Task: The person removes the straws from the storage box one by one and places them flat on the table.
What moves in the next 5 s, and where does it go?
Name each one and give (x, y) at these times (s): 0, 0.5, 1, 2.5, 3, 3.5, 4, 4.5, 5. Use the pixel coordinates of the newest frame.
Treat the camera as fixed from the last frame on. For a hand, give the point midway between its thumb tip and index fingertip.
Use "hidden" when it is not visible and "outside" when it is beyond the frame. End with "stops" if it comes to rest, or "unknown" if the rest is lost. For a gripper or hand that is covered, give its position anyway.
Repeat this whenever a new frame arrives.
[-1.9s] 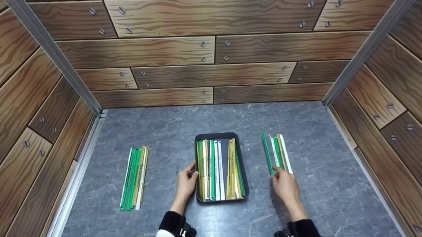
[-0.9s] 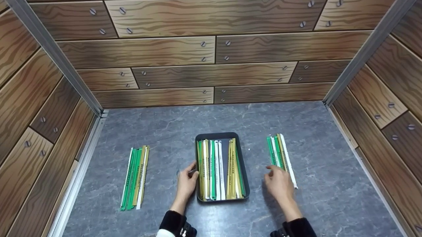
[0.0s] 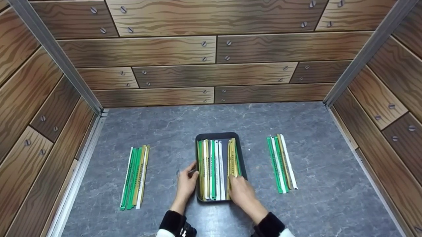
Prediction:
gold wrapped straw: (233, 168) (230, 167) (231, 162) (277, 162) stops
right hand: (236, 186) (237, 185) (238, 177) (287, 176) (268, 173) (234, 181) (232, 181) (236, 178) (235, 177)

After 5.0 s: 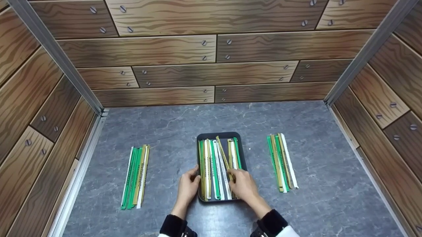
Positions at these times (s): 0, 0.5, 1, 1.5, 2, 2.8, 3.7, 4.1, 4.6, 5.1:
gold wrapped straw: (226, 163) (232, 159) (255, 155) (279, 159) (283, 162) stops
white wrapped straw: hidden (224, 170) (224, 170) (224, 170) (224, 170) (224, 170) (223, 169) (221, 168) (222, 161) (236, 152)
right hand: (235, 177) (240, 172) (262, 165) (286, 167) (290, 169) (261, 169) (229, 182) (232, 178) (234, 177) (245, 168)

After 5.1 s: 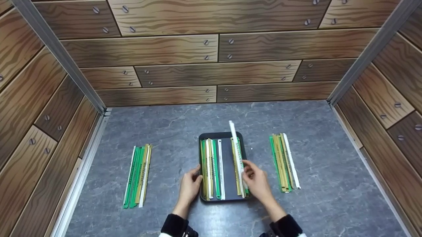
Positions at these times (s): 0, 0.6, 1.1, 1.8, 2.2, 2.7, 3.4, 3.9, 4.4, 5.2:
white wrapped straw: (238, 152) (258, 147) (285, 155) (285, 162) stops
green wrapped straw: hidden (242, 166) (242, 166) (242, 166) (242, 166) (239, 167) (229, 166) (228, 165) (236, 159) (289, 157)
right hand: (247, 168) (267, 163) (292, 166) (280, 166) (247, 173) (241, 184) (236, 181) (236, 180) (243, 173) (294, 172)

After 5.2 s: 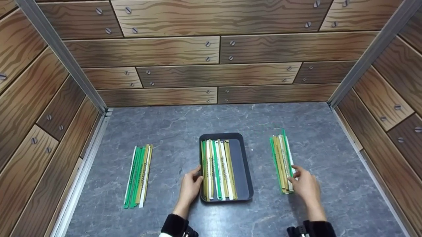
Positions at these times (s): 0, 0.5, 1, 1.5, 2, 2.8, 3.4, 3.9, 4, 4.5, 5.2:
gold wrapped straw: (231, 169) (231, 169) (231, 169) (231, 169) (230, 169) (231, 168) (231, 168) (233, 164) (234, 163) (253, 159) (290, 161)
right hand: (294, 173) (296, 175) (284, 168) (241, 179) (237, 183) (238, 182) (239, 182) (242, 177) (243, 177) (262, 172) (297, 175)

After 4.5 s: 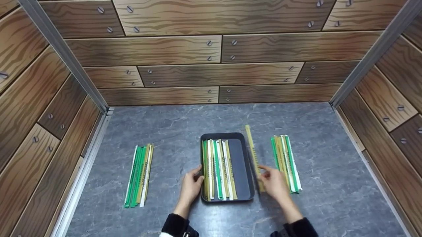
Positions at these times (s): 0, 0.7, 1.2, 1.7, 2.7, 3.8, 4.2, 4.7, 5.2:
gold wrapped straw: (255, 159) (291, 161) (288, 163) (288, 164) (288, 164) (288, 164) (288, 164) (288, 164) hidden
gold wrapped straw: (231, 169) (231, 169) (231, 169) (231, 169) (230, 168) (232, 163) (243, 157) (273, 157) (286, 164)
right hand: (263, 173) (299, 175) (299, 174) (277, 169) (240, 180) (242, 182) (249, 172) (278, 170) (294, 173)

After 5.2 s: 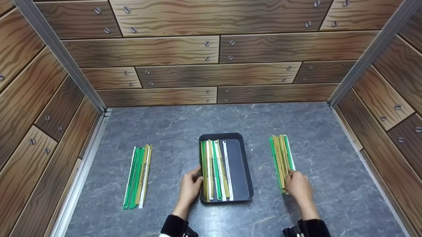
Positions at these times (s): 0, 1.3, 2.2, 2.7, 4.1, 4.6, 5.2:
gold wrapped straw: hidden (205, 169) (205, 169) (205, 168) (181, 157) (145, 164) (136, 174)
left hand: (208, 172) (208, 170) (216, 176) (217, 177) (185, 173) (150, 177) (142, 181)
right hand: (292, 172) (253, 166) (251, 164) unknown

